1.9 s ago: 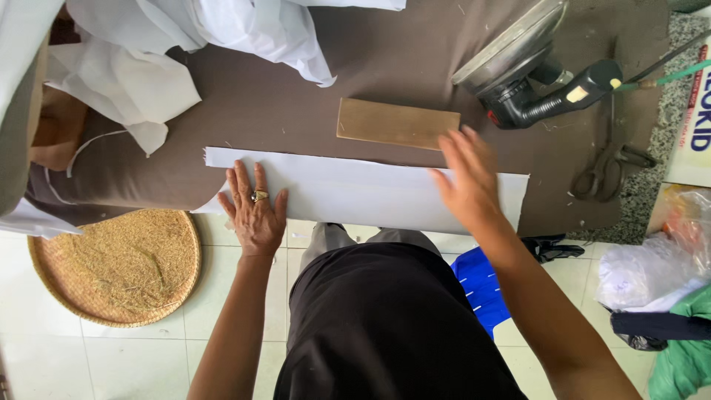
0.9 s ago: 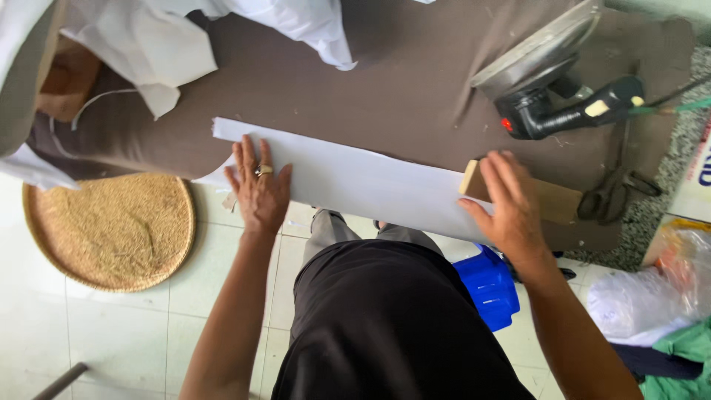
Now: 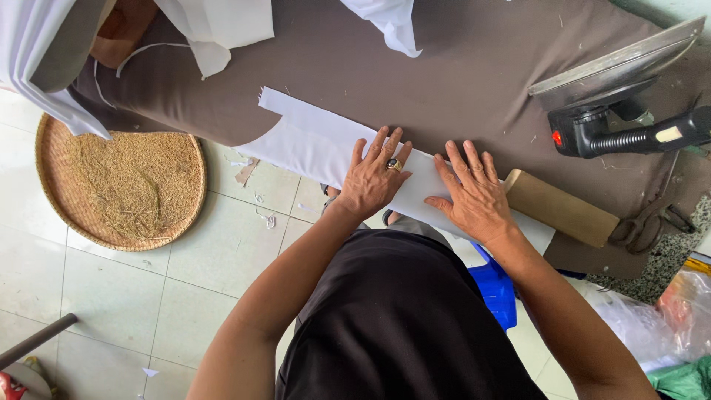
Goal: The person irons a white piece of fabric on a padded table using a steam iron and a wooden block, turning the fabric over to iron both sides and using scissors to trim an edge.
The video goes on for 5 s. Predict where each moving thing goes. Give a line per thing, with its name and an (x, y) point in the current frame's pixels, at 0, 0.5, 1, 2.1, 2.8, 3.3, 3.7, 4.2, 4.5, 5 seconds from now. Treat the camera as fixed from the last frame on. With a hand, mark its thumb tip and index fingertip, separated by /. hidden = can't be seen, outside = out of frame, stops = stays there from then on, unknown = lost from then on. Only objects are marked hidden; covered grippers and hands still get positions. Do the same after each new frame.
left hand: (408, 174)/(409, 146) (402, 177)/(394, 145) (380, 166)/(365, 133) (326, 142)/(305, 110) (353, 157)/(354, 123) (365, 153)/(352, 126) (382, 134)/(340, 117) (401, 135)/(342, 114) (401, 136)/(343, 114) (421, 144)/(342, 113)
right hand: (424, 201)/(435, 157) (407, 191)/(408, 147) (386, 181)/(378, 135) (365, 172)/(354, 128) (365, 171)/(353, 126) (396, 207)/(411, 158) (412, 214)/(419, 163) (410, 213)/(418, 163) (420, 212)/(436, 163) (418, 214)/(429, 169)

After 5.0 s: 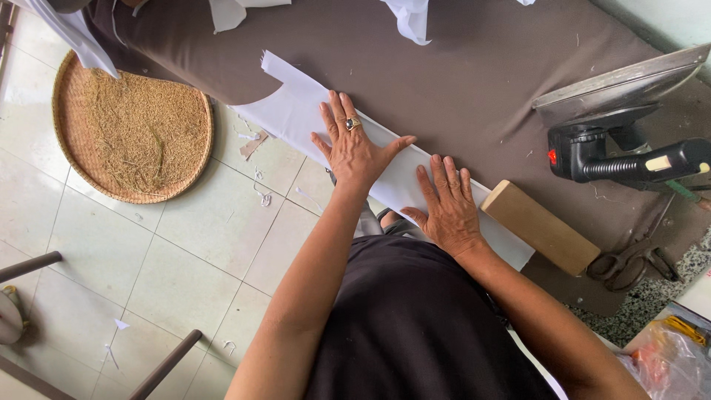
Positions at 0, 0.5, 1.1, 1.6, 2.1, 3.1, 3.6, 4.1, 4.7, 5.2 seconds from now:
steam iron: (617, 120) (617, 120) (617, 120) (565, 109) (494, 157) (472, 157) (450, 149) (431, 138) (436, 133) (436, 133)
long white fabric piece: (394, 178) (394, 178) (394, 178) (394, 178) (394, 178) (394, 178) (394, 178) (394, 178) (394, 178) (303, 129)
left hand: (414, 140)/(342, 95) (412, 143)/(343, 95) (409, 145)/(343, 97) (411, 142)/(341, 98) (409, 140)/(340, 97) (378, 122)/(338, 93) (376, 124)/(338, 89) (360, 123)/(339, 92) (340, 123)/(314, 88) (299, 91)/(291, 73)
right hand: (399, 210)/(418, 167) (408, 215)/(438, 173) (519, 236)/(556, 203) (571, 122)/(585, 117) (482, 158)/(508, 145) (456, 154)/(476, 148) (428, 147)/(449, 138) (411, 129)/(431, 124) (330, 139)/(324, 113) (324, 125)/(309, 92)

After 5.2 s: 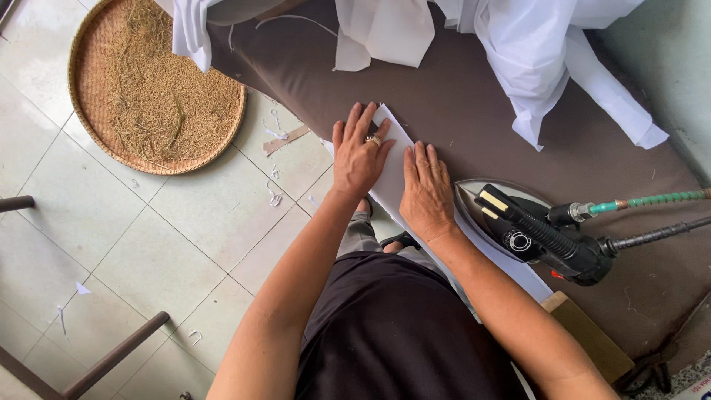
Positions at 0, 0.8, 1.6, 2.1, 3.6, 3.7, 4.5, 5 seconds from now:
long white fabric piece: (394, 183) (381, 175) (375, 171) (395, 199) (419, 223) (457, 241) stops
left hand: (394, 142)/(390, 123) (385, 115)/(390, 114) (388, 115)/(379, 128) (388, 117)/(378, 130) (386, 149)/(394, 109) (389, 160)/(394, 119) (422, 146)/(393, 116) (427, 150)/(392, 115)
right hand: (410, 181)/(408, 150) (373, 192)/(399, 149) (373, 190)/(395, 145) (413, 153)/(408, 133) (405, 151)/(401, 148) (398, 181)/(398, 173) (417, 206)/(416, 168) (415, 205)/(417, 173)

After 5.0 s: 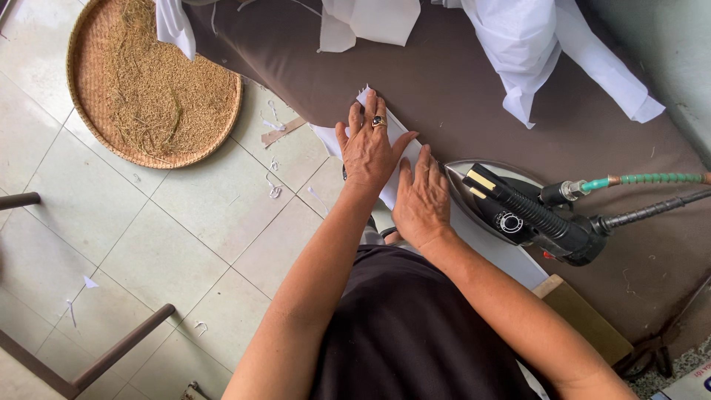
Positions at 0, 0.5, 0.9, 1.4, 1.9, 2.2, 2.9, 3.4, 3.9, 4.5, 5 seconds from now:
steam iron: (520, 209) (520, 209) (520, 209) (503, 199) (488, 186) (469, 174) (434, 139) (423, 126) (412, 118) (415, 120) (420, 130)
left hand: (415, 135)/(379, 99) (421, 143)/(380, 99) (418, 144)/(377, 100) (422, 142)/(378, 100) (407, 122)/(380, 99) (388, 112)/(381, 99) (368, 111)/(361, 72) (343, 107)/(343, 113) (387, 175)/(371, 145) (392, 164)/(362, 128) (382, 133)/(369, 107)
right hand: (405, 191)/(406, 159) (405, 202)/(400, 153) (472, 199)/(478, 178) (470, 196)/(518, 202) (455, 176)/(499, 187) (441, 157)/(482, 167) (407, 121)/(452, 129) (395, 107)/(438, 116) (375, 95)/(423, 102) (378, 94)/(426, 111) (391, 101)/(432, 115)

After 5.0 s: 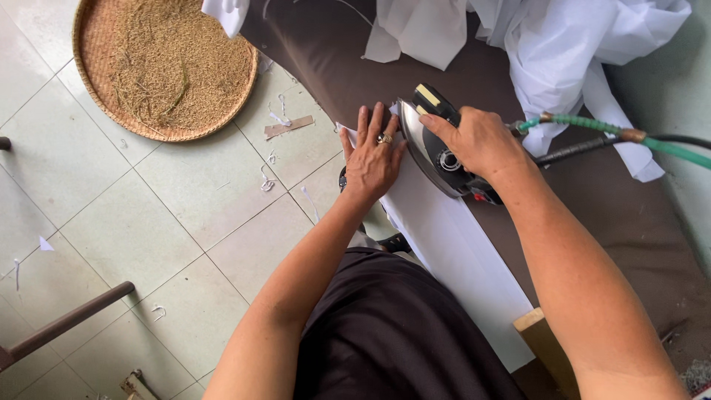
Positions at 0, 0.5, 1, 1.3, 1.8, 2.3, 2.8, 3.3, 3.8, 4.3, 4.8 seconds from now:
wooden block: (547, 348) (547, 348) (547, 348) (547, 348) (547, 348) (548, 350) (436, 185) (413, 118) (412, 129) stops
steam iron: (448, 148) (461, 168) (475, 184) (487, 206) (503, 231) (519, 238) (519, 238) (519, 238) (500, 224) (493, 225) (493, 221)
left hand: (405, 144)/(397, 117) (396, 138)/(406, 100) (412, 144)/(415, 108) (415, 144)/(413, 113) (414, 144)/(412, 112) (411, 145)/(410, 113) (378, 131)/(395, 75) (381, 126)/(434, 91) (394, 117)/(437, 115) (486, 330)/(513, 314) (498, 346)/(514, 319)
right hand: (430, 115)/(461, 136) (444, 140)/(474, 161) (454, 159)/(484, 181) (468, 183)/(496, 203) (485, 217)/(514, 233) (528, 370)/(572, 342) (422, 227)/(465, 186) (393, 150)/(433, 108) (488, 223)/(498, 220) (497, 224)/(509, 199) (491, 372)/(515, 341)

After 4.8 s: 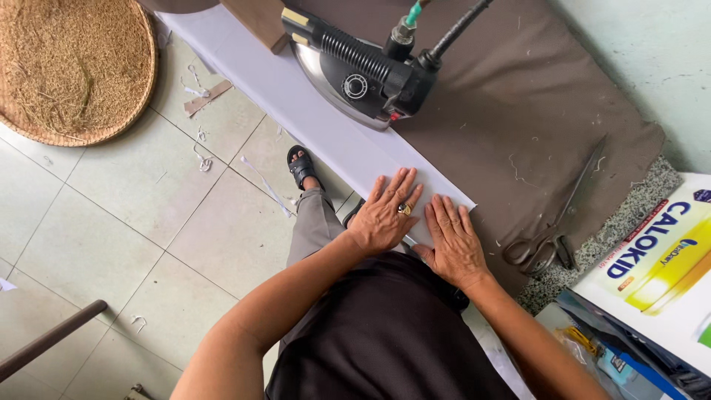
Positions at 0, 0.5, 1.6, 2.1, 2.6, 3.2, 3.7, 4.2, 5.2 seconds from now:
wooden block: (259, 19) (259, 19) (259, 19) (259, 19) (259, 19) outside (360, 104) (397, 142) (453, 184)
steam iron: (358, 72) (358, 72) (395, 94) (425, 120) (455, 163) (458, 170) (481, 186) (506, 212) (575, 119)
left hand: (418, 222)/(423, 186) (449, 229)/(457, 188) (461, 249)/(459, 189) (464, 252)/(464, 192) (469, 262)/(463, 256) (239, 20)/outside (359, 130)/(395, 92) (401, 170)/(435, 135) (454, 213)/(486, 177)
right hand: (410, 247)/(426, 205) (459, 223)/(462, 199) (351, 76)/(398, 79) (391, 108)/(435, 111) (434, 144)/(467, 154) (444, 165)/(475, 174) (477, 166)/(502, 198) (532, 180)/(521, 218) (567, 134)/(585, 138)

